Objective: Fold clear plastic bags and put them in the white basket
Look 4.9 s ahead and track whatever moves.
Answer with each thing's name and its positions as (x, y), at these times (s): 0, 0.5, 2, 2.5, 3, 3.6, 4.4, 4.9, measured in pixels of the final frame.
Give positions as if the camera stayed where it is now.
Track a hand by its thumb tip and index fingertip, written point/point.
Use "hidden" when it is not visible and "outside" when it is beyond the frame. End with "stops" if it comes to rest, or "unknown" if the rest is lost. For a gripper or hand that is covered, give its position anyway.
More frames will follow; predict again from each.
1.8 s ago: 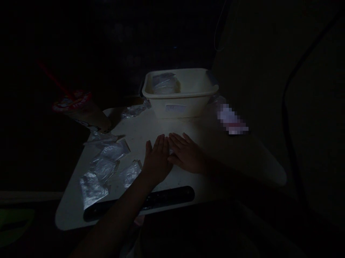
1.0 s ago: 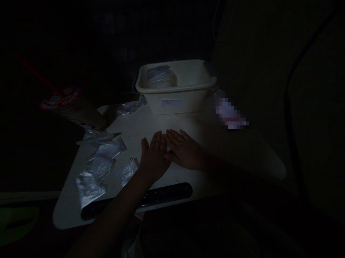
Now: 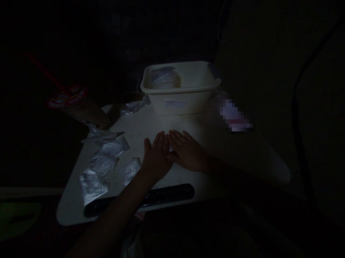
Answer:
small folded clear plastic bag: (170, 148) (170, 149) (176, 147) (176, 147) (174, 143) (175, 144) (172, 142) (172, 135)

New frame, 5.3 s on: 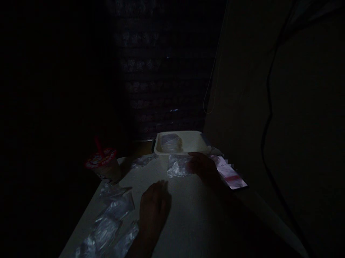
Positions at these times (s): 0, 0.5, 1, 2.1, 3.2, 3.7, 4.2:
small folded clear plastic bag: (178, 166) (170, 138) (170, 141) (168, 146) stops
left hand: (167, 196)/(169, 184) (167, 197)/(169, 186) (169, 199)/(173, 188) (170, 198)/(172, 189) (170, 198)/(174, 188) (145, 159)/(147, 156) unknown
right hand: (189, 163)/(188, 156) (173, 129)/(174, 128) (174, 135)/(173, 132) (166, 148)/(160, 145) (190, 138)/(182, 135) (192, 180)/(185, 180) (191, 190)/(186, 191)

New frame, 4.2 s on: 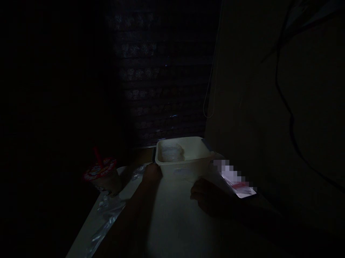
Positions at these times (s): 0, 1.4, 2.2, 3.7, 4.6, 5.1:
white plastic basket: (184, 158) (191, 131) (190, 140) (194, 159) stops
large clear plastic bag: hidden (190, 169) (180, 187) (149, 205) (150, 210) (148, 206)
crumpled clear plastic bag: hidden (203, 169) (198, 187) hidden (205, 220) (207, 187)
thin clear plastic bag: hidden hidden hidden hidden (193, 206) (196, 194)
right hand: (197, 201)/(191, 203) (204, 136)/(203, 134) (200, 145)/(201, 143) unknown

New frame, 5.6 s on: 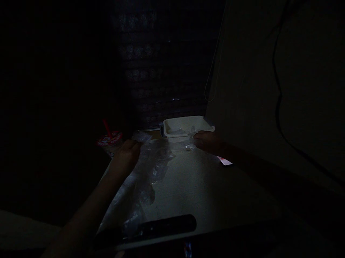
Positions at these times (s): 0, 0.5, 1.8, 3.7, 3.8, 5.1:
crumpled clear plastic bag: (186, 144) (173, 159) (158, 151) stops
thin clear plastic bag: (141, 138) (153, 166) (183, 170) (193, 170) (194, 172) (182, 169)
left hand: (138, 149)/(142, 147) (149, 161)/(151, 154) (167, 172)/(169, 172) (180, 168)/(182, 158) (180, 170)/(183, 160) (175, 164)/(175, 160)
right hand: (196, 142)/(195, 143) (171, 149)/(169, 144) (196, 166)/(195, 167) (213, 175)/(215, 170) (212, 180)/(213, 177) (186, 159)/(185, 161)

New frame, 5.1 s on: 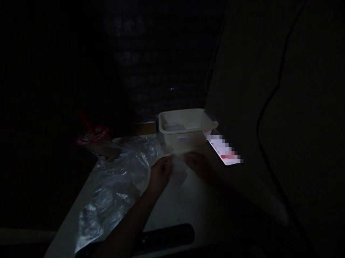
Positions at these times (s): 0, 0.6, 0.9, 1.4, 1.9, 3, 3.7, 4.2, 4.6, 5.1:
thin clear plastic bag: (179, 169) (180, 161) (180, 157) (183, 157) (189, 163) (185, 176) (185, 182) (183, 184) (180, 187) (180, 187)
left hand: (171, 164)/(172, 159) (169, 160)/(170, 162) (167, 159)/(168, 162) (169, 167)/(174, 161) (171, 179)/(177, 170) (170, 187)/(169, 177) (183, 208)/(185, 191) (184, 219)/(194, 199) outside/(206, 221) (199, 238)/(206, 215)
right hand: (184, 159)/(183, 161) (194, 146)/(194, 157) (199, 145)/(195, 154) (195, 151)/(193, 148) (206, 151)/(203, 147) (200, 184)/(200, 185) (202, 195)/(197, 187) (202, 200)/(195, 195) (197, 166)/(191, 159) (189, 172)/(183, 172)

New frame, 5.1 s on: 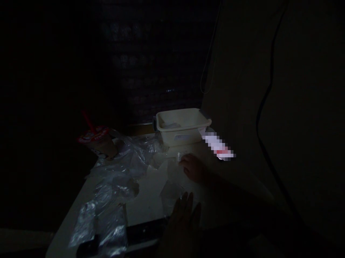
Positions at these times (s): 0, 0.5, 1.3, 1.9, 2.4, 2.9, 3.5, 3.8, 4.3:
thin clear plastic bag: (177, 182) (179, 185) (179, 180) (180, 179) (180, 180) (180, 180) (181, 193) (181, 194) (180, 191)
left hand: (195, 228)/(201, 206) (202, 231)/(204, 211) (203, 235)/(204, 210) (202, 235)/(204, 209) (205, 235)/(204, 209) (198, 222)/(203, 200) (170, 216)/(174, 203) (171, 213)/(174, 200) (174, 204)/(174, 195)
right hand: (185, 168)/(180, 168) (175, 167)/(171, 168) (198, 149)/(195, 148) (189, 151)/(188, 147) (198, 142)/(195, 142) (197, 159)/(193, 160) (181, 189)/(183, 190) (180, 181)/(181, 183) (180, 182)/(180, 183)

